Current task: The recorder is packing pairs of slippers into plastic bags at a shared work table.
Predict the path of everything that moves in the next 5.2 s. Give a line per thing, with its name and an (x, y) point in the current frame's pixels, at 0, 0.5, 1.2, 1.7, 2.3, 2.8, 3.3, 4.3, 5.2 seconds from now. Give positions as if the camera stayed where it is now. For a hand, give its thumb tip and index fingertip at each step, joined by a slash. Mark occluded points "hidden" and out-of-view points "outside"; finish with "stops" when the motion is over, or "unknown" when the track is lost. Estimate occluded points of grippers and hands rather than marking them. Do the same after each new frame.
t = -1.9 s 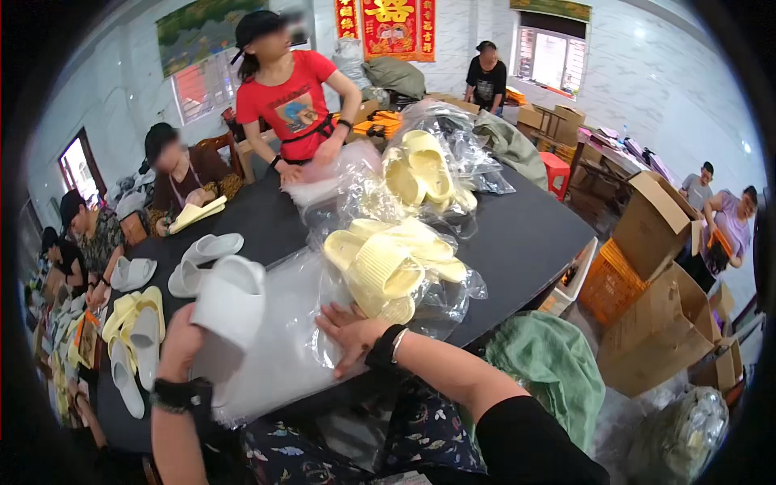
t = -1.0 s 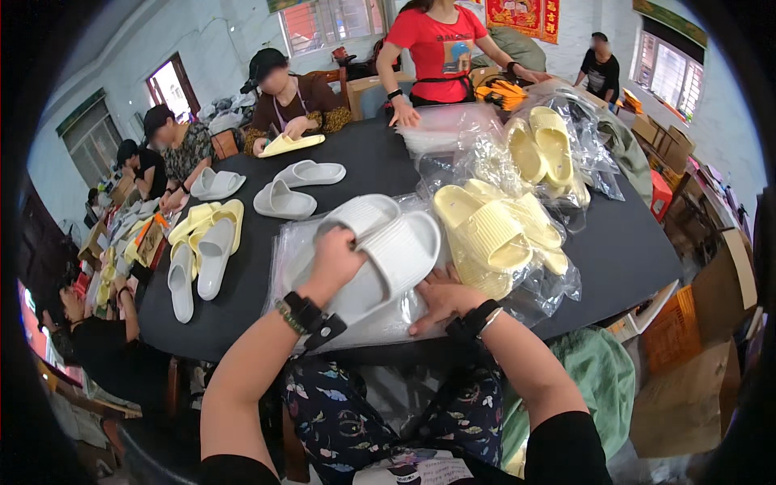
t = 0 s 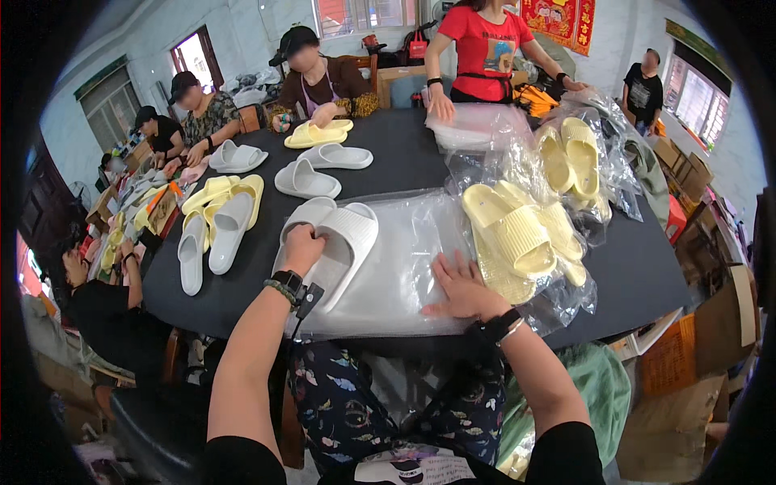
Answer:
pair of light grey slippers: (330, 249) (345, 251) (384, 254) (312, 265) (256, 240) (219, 222) stops
pair of yellow slippers: (519, 230) (519, 230) (519, 230) (519, 230) (519, 230) (519, 230) (519, 230) (521, 210) (377, 238)
clear plastic bag: (524, 233) (524, 233) (524, 233) (524, 233) (524, 233) (524, 233) (524, 233) (515, 204) (376, 235)
left hand: (326, 236)/(316, 240) (345, 245)/(332, 245) (389, 249)/(382, 245) (304, 261)/(305, 259) (272, 191)/(270, 171) (445, 310)/(467, 303) (403, 294)/(402, 264) (415, 296)/(409, 268) (421, 293)/(412, 268)
right hand: (427, 314)/(439, 264) (441, 297)/(437, 227) (428, 328)/(434, 265) (428, 327)/(438, 268) unknown

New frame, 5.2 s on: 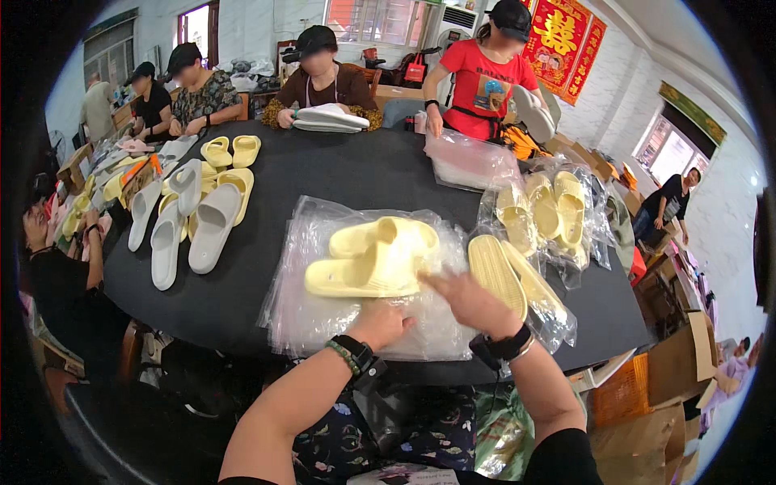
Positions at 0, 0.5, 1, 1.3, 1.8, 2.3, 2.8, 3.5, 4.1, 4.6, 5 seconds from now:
clear plastic bag: (373, 255) (378, 256) (377, 266) (378, 266) (369, 268) (368, 266) (369, 261) (364, 267) (365, 269) (369, 265) (372, 262)
left hand: (412, 317)/(404, 292) (415, 322)/(403, 309) (413, 328)/(396, 319) (418, 344)/(402, 333) (312, 227)/(308, 239) (308, 223)/(310, 233) (305, 225)/(309, 234) (281, 226)/(288, 236) (270, 225)/(280, 235) (298, 247)/(316, 223) (331, 282)/(356, 252)
right hand: (458, 303)/(429, 274) (448, 310)/(444, 299) (435, 326)/(431, 317) (437, 332)/(431, 320) (438, 333)/(426, 322) (439, 228)/(444, 242) (438, 213)/(440, 215) (432, 231)/(451, 203) (445, 329)/(440, 264) unknown

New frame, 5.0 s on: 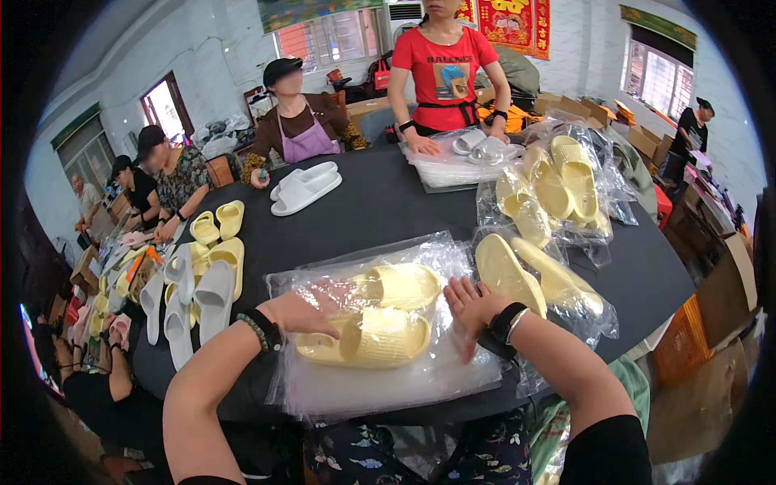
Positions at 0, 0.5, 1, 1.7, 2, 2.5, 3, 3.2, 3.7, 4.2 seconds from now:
pair of yellow slippers: (373, 315) (367, 314) (230, 314) (392, 326) (349, 332) (184, 246) (190, 280) stops
left hand: (338, 336)/(356, 299) (365, 317)/(370, 307) (225, 312)/(220, 312) (381, 319)/(381, 318) (340, 329)/(342, 327) (172, 248)/(172, 249) (420, 321)/(414, 296) (461, 350)/(452, 318) (446, 363)/(437, 326) (445, 358)/(437, 321)
right hand: (466, 357)/(452, 287) (467, 360)/(450, 288) (467, 360)/(450, 287) (472, 355)/(453, 282) (475, 354)/(456, 281) (477, 351)/(460, 277) (475, 350)/(458, 279) (477, 354)/(461, 282) (469, 355)/(451, 289) (546, 329)/(547, 265)

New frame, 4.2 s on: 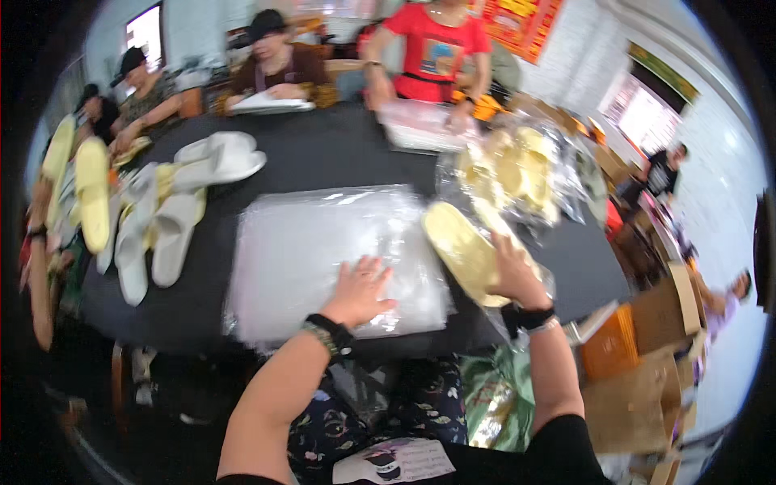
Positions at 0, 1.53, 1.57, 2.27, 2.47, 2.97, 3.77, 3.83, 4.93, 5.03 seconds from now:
pair of yellow slippers in a clear bag: (479, 249) (517, 187) (522, 187) (343, 247) (343, 247) (350, 243) (314, 273) (303, 266) stops
left hand: (393, 304)/(388, 269) (408, 299)/(398, 267) (405, 293)/(395, 263) (256, 255)/(264, 243) (288, 243)/(275, 235) (310, 243)/(302, 232) (252, 248)/(258, 246) (255, 246)/(261, 246) (270, 264)/(258, 251) (275, 270)/(241, 241)
right hand: (489, 292)/(497, 234) (595, 210)/(593, 199) (598, 202)/(596, 191) (412, 194)/(431, 187) (424, 221)/(439, 199) (426, 217)/(425, 225) (413, 239)/(440, 217) (416, 251)/(443, 223) (427, 287)/(425, 268) (430, 281)/(426, 262)

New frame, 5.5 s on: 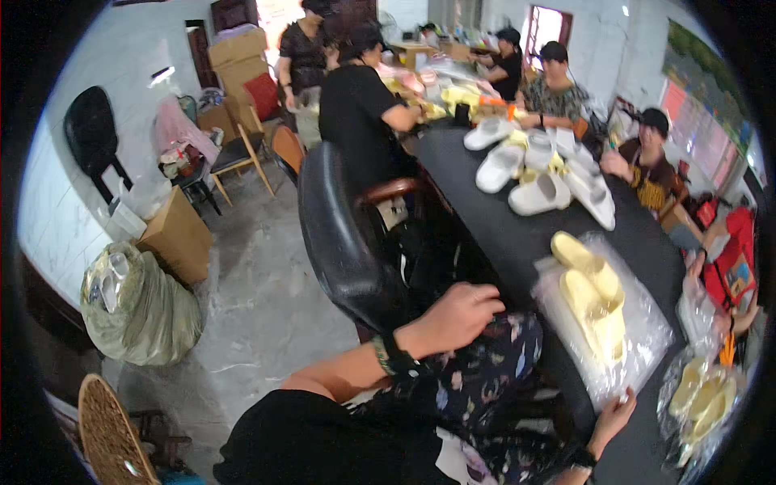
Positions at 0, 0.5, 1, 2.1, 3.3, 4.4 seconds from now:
left hand: (488, 316)/(500, 306) (348, 235)/(351, 214) (342, 245)/(350, 236) (553, 462)/(559, 467) outside outside
right hand: (619, 399)/(630, 387) (623, 405)/(634, 395) (621, 412)/(631, 400) outside unknown

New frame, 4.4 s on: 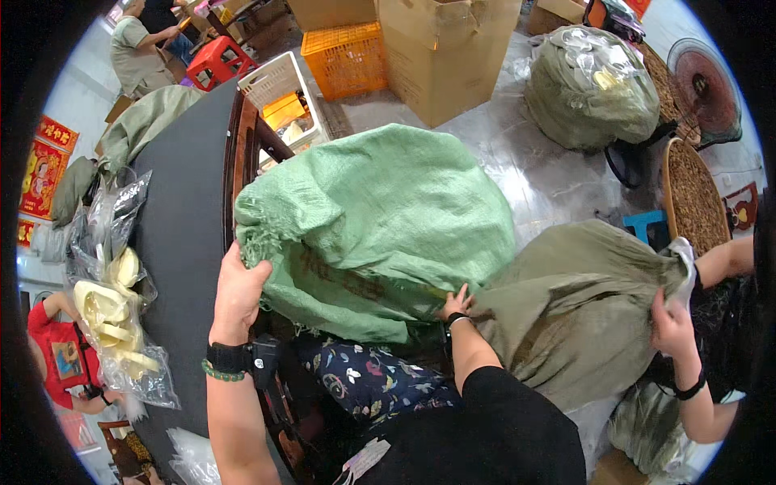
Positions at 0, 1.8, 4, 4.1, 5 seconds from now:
green woven sack: (378, 236) (437, 233) (363, 255) (362, 243) (366, 236)
left hand: (272, 260)/(269, 229) (298, 186)/(324, 187) (321, 187)/(340, 187) (364, 222)/(353, 194) (326, 261)/(328, 254)
right hand: (439, 311)/(454, 293) (533, 209)/(552, 207) (520, 364)/(518, 354) (517, 365)/(514, 356) (504, 353)/(498, 342)

